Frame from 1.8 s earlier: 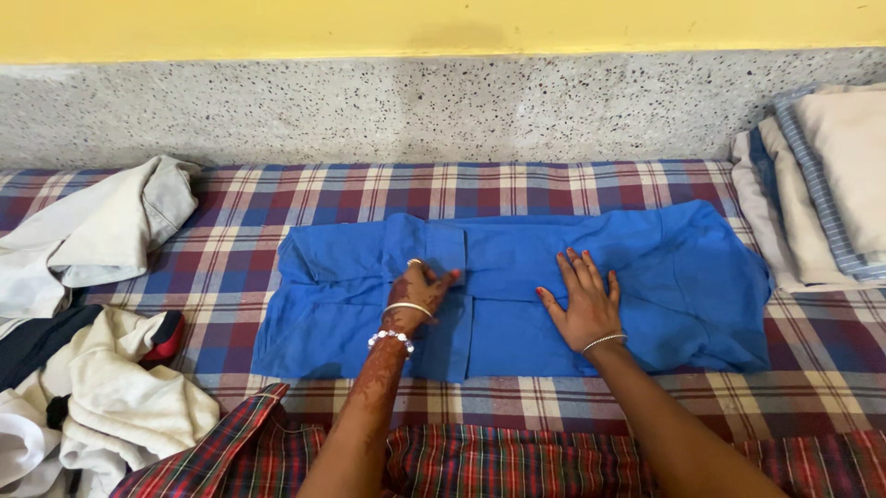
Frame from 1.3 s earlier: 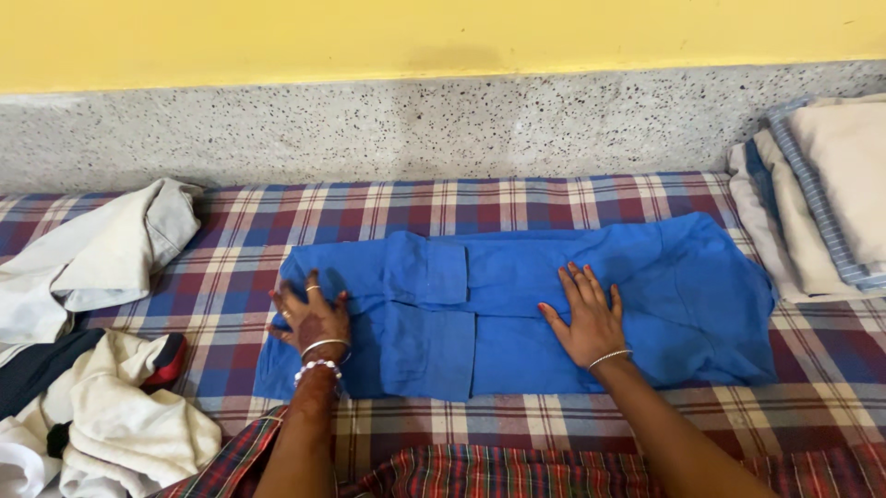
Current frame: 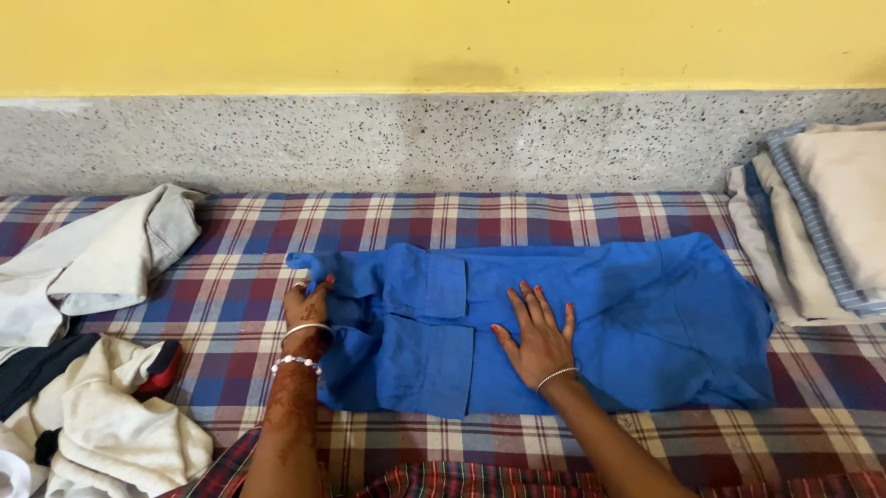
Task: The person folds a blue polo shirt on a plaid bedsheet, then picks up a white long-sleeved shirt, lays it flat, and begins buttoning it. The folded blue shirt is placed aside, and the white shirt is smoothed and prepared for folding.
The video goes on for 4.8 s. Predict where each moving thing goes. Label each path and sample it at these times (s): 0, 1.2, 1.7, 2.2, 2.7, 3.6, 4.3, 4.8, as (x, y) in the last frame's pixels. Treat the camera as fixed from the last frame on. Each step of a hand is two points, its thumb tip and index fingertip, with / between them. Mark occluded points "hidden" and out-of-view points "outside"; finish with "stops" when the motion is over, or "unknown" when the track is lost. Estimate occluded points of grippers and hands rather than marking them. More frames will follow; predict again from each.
blue collared shirt: (533, 328) (595, 323) (587, 318) (589, 319) (594, 325) (595, 325) (600, 324) (602, 323)
left hand: (332, 279)/(325, 285) (563, 291)/(543, 274) (592, 301)/(598, 282) (536, 281)/(527, 260) (497, 319)/(483, 283) (498, 317)/(483, 282) (497, 315)/(481, 281) (520, 317)/(495, 285)
right hand: (495, 326)/(513, 291) (582, 320)/(588, 287) (586, 315)/(587, 287) (591, 311)/(586, 287) (581, 314)/(586, 290) (602, 320)/(596, 327) (568, 321)/(573, 310) (582, 311)/(586, 298)

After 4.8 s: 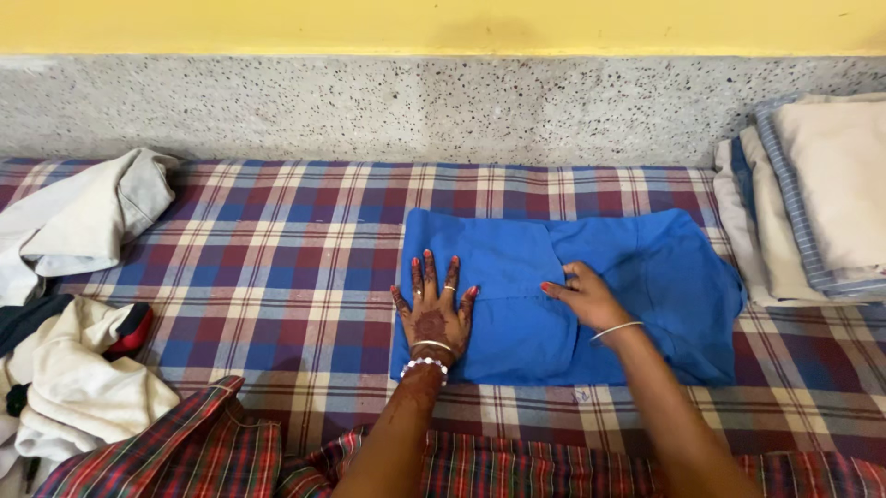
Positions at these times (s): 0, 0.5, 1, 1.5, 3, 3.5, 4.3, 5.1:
blue collared shirt: (565, 297) (560, 300) (566, 300) (562, 299) (532, 296) (505, 283) (572, 278) (579, 275)
left hand: (475, 288)/(453, 255) (469, 287)/(448, 256) (446, 278)/(428, 248) (444, 288)/(430, 254) (391, 283)/(383, 235) (398, 251)/(380, 196) (572, 253)/(560, 203) (665, 261)/(635, 212)
right hand: (540, 284)/(547, 272) (547, 362)/(545, 318) (547, 336)/(575, 314) (503, 314)/(522, 264) (514, 303)/(528, 256) (580, 278)/(597, 227) (655, 291)/(660, 250) (699, 260)/(675, 236)

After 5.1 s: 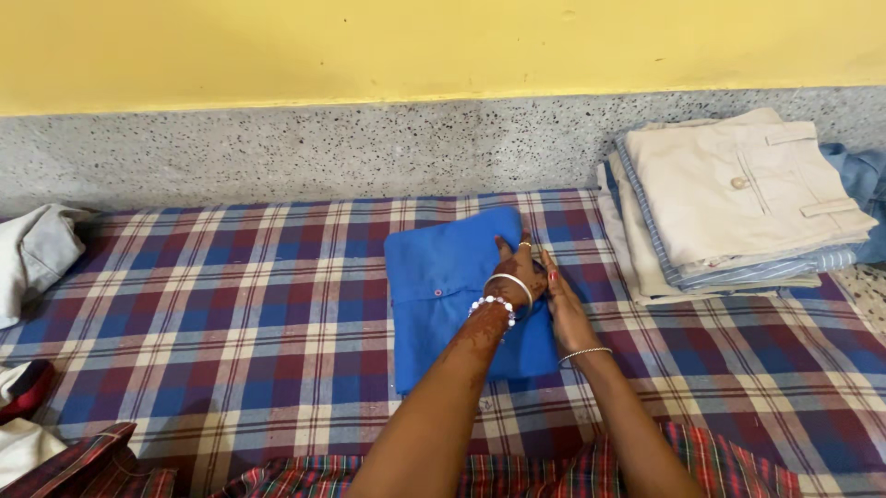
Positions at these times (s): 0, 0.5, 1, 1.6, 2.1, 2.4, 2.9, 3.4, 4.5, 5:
blue collared shirt: (471, 296) (477, 303) (475, 298) (474, 302) (474, 304) (474, 304) (477, 306) (482, 314) (435, 298) (433, 317)
left hand: (545, 277)/(520, 236) (452, 289)/(446, 260) (438, 288)/(422, 259) (451, 299)/(432, 269) (461, 310)/(434, 273) (462, 313)/(435, 274) (460, 315)/(436, 276) (437, 297)/(416, 308) (440, 334)/(479, 303) (451, 392)/(472, 356)
right hand: (555, 273)/(545, 254) (530, 308)/(524, 275) (543, 300)/(532, 262) (539, 309)/(541, 262) (519, 329)/(484, 303) (514, 323)/(484, 299) (507, 309)/(522, 271) (523, 283)/(536, 247) (537, 294)/(529, 280) (505, 340)/(518, 307)

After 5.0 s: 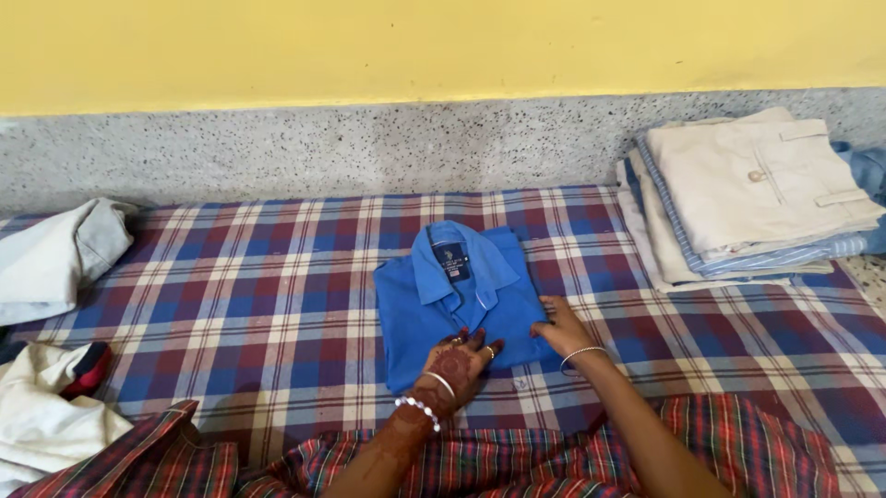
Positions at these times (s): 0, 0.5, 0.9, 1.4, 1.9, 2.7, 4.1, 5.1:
blue collared shirt: (462, 304) (464, 312) (463, 309) (462, 325) (455, 312) (450, 314) (455, 309) (454, 307)
left hand: (485, 370)/(502, 337) (401, 322)/(370, 298) (407, 312)/(399, 314) (388, 296)/(370, 283) (371, 282)/(373, 251) (441, 322)/(435, 317) (452, 318)/(441, 283) (435, 301)/(446, 291)
right hand: (529, 325)/(539, 296) (518, 318)/(540, 292) (521, 325)/(524, 322) (520, 310)/(537, 279) (529, 308)/(526, 263) (487, 327)/(474, 305) (477, 326)/(457, 303) (475, 328)/(461, 293)

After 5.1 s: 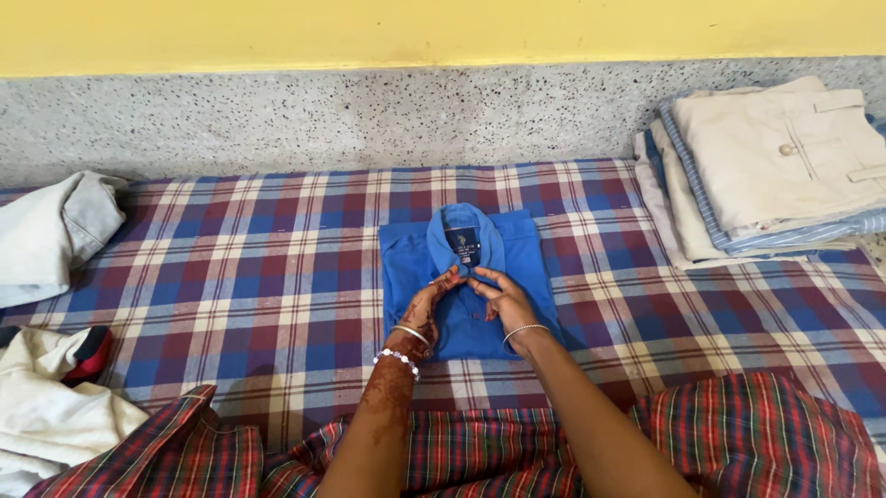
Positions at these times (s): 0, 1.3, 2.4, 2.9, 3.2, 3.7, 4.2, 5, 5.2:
blue collared shirt: (467, 285) (462, 287) (472, 290) (464, 291) (459, 294) (463, 294) (465, 294) (528, 228) (562, 208)
left hand: (448, 280)/(458, 269) (479, 315)/(458, 276) (379, 295)/(377, 292) (390, 307)/(378, 303) (373, 299)/(368, 304) (397, 309)/(370, 273) (401, 320)/(396, 283) (413, 261)/(395, 176) (424, 233)/(406, 146)
right hand: (490, 307)/(474, 271) (507, 280)/(496, 275) (553, 304)/(540, 285) (528, 293)/(542, 271) (531, 295)/(538, 283) (521, 294)/(547, 266) (518, 295)/(530, 244) (618, 225)/(618, 133) (671, 200)/(673, 98)

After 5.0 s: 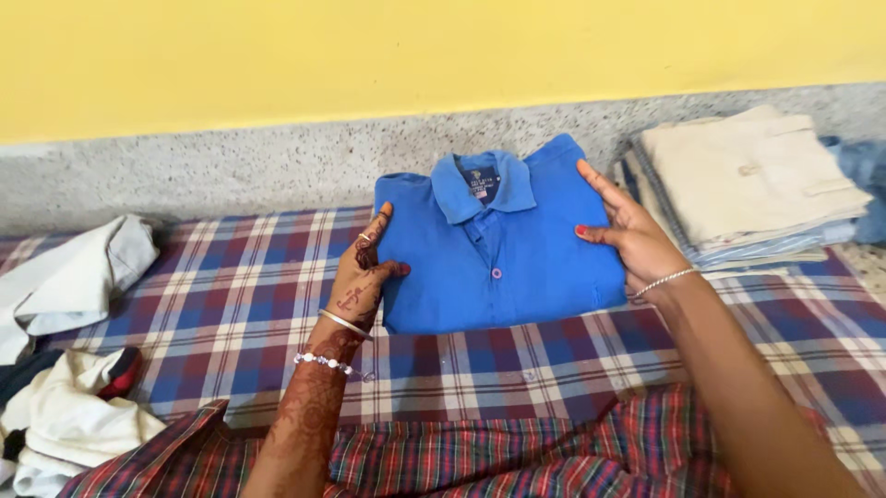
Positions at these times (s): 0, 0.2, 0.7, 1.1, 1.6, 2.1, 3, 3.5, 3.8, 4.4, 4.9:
blue collared shirt: (498, 242) (521, 224) (592, 212) (736, 259) outside outside (882, 386) stops
left hand: (406, 274)/(391, 204) (413, 249)/(398, 178) (463, 235)/(449, 156) (581, 279)/(567, 208) (731, 310)/(742, 277) (803, 363)/(792, 337) (645, 305)/(607, 279) (525, 270)/(514, 253) (454, 257)/(442, 236) (275, 280)/(261, 253) (102, 350)/(76, 324)
right hand: (576, 238)/(572, 163) (611, 215)/(608, 134) (705, 216)/(703, 115) (833, 252)/(831, 158) outside outside (814, 304)/(801, 272) (705, 255)/(688, 233) (602, 249)/(582, 234) (419, 260)/(390, 251) (260, 324)/(183, 295)

